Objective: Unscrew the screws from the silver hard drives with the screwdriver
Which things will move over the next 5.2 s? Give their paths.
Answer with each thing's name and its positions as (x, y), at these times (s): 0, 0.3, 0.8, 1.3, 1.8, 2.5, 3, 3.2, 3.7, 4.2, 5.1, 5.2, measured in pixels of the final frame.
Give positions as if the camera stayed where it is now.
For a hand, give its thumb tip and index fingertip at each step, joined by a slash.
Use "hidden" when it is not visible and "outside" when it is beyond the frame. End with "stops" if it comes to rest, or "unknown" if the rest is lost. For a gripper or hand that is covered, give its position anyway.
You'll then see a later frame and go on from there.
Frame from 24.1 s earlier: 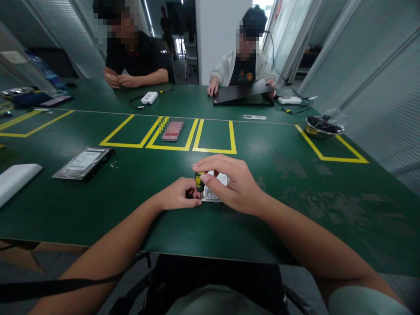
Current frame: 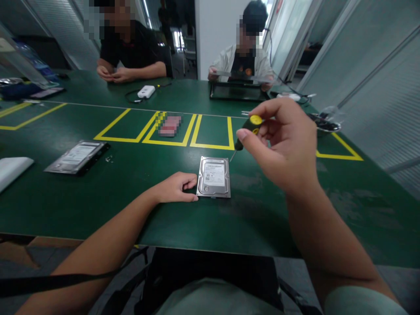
black and yellow screwdriver: (243, 136) (260, 138) (264, 159) (251, 164) (254, 167) (254, 168) stops
left hand: (197, 199)/(187, 188) (197, 200)/(187, 189) (197, 200)/(187, 189) (198, 201)/(187, 189) (199, 201)/(188, 189) (185, 183)/(182, 177) (126, 161)/(117, 155) (123, 166)/(119, 160) (117, 168)/(117, 163) (117, 163)/(113, 165) stops
right hand: (241, 133)/(247, 121) (254, 133)/(263, 125) (254, 158)/(269, 159) (248, 167)/(254, 165) (256, 172)/(259, 169) (253, 172)/(259, 169) (263, 169)/(266, 169) (272, 163)/(274, 164) (264, 166)/(267, 166) (259, 166)/(262, 166) (269, 160)/(272, 161) (269, 160)/(273, 161)

